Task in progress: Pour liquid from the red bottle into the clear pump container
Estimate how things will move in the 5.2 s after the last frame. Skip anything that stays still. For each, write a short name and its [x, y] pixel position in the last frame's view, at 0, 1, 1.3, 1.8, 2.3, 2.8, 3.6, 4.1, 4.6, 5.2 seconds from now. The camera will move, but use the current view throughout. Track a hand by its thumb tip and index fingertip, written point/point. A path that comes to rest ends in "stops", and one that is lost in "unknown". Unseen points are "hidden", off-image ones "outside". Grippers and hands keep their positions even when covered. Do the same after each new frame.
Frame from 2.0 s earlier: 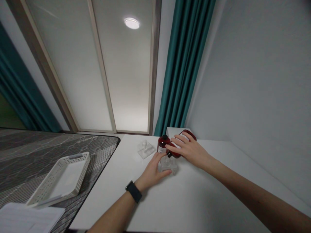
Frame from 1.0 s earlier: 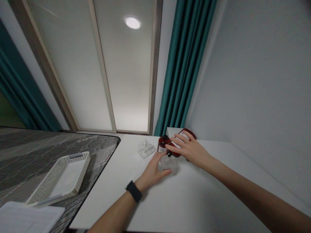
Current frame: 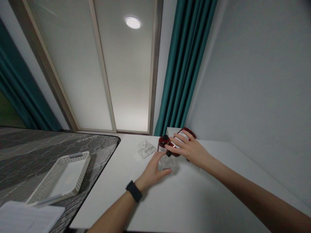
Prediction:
red bottle: [182, 142] [182, 148] [180, 156] [180, 156] [181, 151] [179, 151] [179, 147] stops
white pump head: hidden [203, 158] [203, 158] [203, 158] [203, 158] [203, 158] hidden hidden [200, 156] [197, 154]
left hand: [171, 170]/[169, 153] [169, 170]/[168, 155] [168, 170]/[167, 157] [165, 170]/[166, 157] [166, 171]/[164, 151] [166, 171]/[164, 150] stops
right hand: [176, 147]/[167, 147] [178, 152]/[182, 138] [177, 157]/[182, 144] [177, 157]/[185, 143] [177, 152]/[185, 141] [178, 152]/[184, 142] [190, 156]/[188, 151] [188, 159]/[184, 153] [197, 155]/[195, 152] [195, 156]/[196, 154]

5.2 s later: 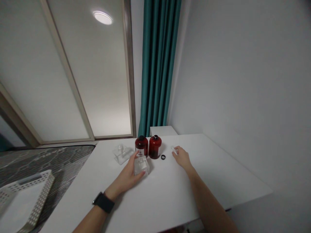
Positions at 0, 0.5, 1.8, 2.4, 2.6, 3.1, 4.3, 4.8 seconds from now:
white pump head: [174, 150] [167, 148] [139, 156] stops
left hand: [145, 171]/[139, 151] [144, 171]/[139, 152] [134, 159]/[135, 161] [136, 161]/[136, 162] [135, 160]/[136, 162] [135, 160]/[136, 162] [135, 160]/[136, 163] [135, 159]/[136, 160]
right hand: [174, 152]/[174, 150] [168, 147]/[165, 146] [141, 159]/[138, 157] [142, 163]/[144, 145] [144, 162]/[144, 146] [144, 163]/[142, 148] stops

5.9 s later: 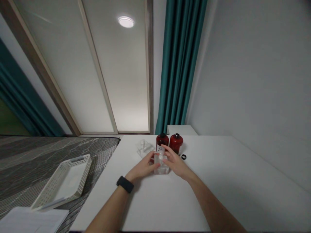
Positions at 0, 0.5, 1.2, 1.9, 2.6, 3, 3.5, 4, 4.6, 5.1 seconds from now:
clear square pump container: [162, 166] [160, 164] [161, 164] [163, 165] [163, 165] [163, 165] [162, 165] [164, 166] [195, 166] [200, 149]
white pump head: [161, 154] [160, 153] [161, 153] [163, 155] [162, 155] [162, 154] [162, 154] [164, 155] [197, 157] [202, 141]
left hand: [161, 163]/[161, 156] [160, 164]/[159, 154] [162, 165]/[159, 154] [163, 168]/[162, 153] [164, 169]/[161, 155] [163, 169]/[161, 155] [162, 163]/[161, 154] [159, 157]/[162, 154] [171, 173]/[172, 169] [170, 175]/[172, 170]
right hand: [161, 159]/[160, 145] [160, 159]/[161, 146] [162, 157]/[162, 147] [164, 158]/[161, 150] [162, 160]/[161, 148] [162, 160]/[162, 146] [164, 165]/[160, 149] [164, 173]/[163, 150] [196, 171]/[192, 157] [199, 151]/[199, 142]

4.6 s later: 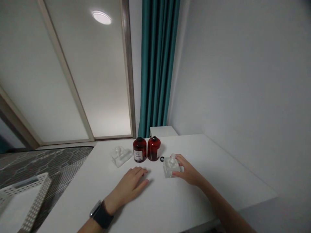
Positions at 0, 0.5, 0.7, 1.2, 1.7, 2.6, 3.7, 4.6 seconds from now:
red bottle: [154, 149] [154, 149] [154, 149] [154, 149] [154, 149] [139, 171] stops
clear square pump container: [172, 168] [177, 150] stops
white pump head: [173, 159] [178, 142] [178, 142] [176, 144] stops
small black bottle cap: [162, 159] [162, 159] [162, 159] [162, 159] [162, 159] [162, 159] [151, 152] [139, 159]
left hand: [148, 180]/[149, 175] [147, 182]/[149, 177] [147, 183]/[150, 177] [145, 181]/[148, 177] [139, 173]/[143, 172] [142, 173]/[138, 155] stops
right hand: [173, 173]/[170, 159] [177, 152]/[176, 143] [176, 151]/[177, 143] [179, 150]/[178, 145] [152, 149]/[157, 137] [146, 179]/[144, 155] [150, 154]/[148, 151] [139, 160]/[137, 159]

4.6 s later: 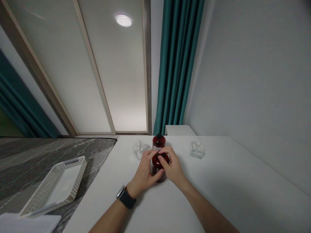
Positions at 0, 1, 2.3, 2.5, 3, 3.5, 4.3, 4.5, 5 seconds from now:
right hand: [161, 156]/[159, 154] [160, 157]/[159, 149] [160, 157]/[159, 149] [160, 157]/[158, 149] [160, 157]/[159, 148] [161, 157]/[159, 148] [161, 157]/[160, 146] stops

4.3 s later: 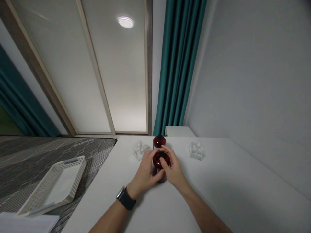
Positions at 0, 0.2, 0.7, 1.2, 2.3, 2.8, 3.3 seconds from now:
red bottle: [161, 167] [161, 167] [161, 167] [161, 167] [161, 168] [152, 172] [123, 162]
small black bottle cap: [162, 155] [162, 155] [162, 155] [162, 155] [161, 157] [153, 160] [124, 152]
left hand: [162, 169]/[160, 150] [162, 169]/[159, 150] [162, 168]/[159, 150] [163, 168]/[158, 149] [165, 171]/[161, 153] [154, 177]/[152, 156] [125, 165]/[123, 148]
right hand: [161, 158]/[161, 146] [161, 158]/[161, 147] [161, 157]/[162, 147] [161, 157]/[161, 148] [164, 158]/[164, 148] [162, 164]/[162, 156] [129, 152]/[118, 149]

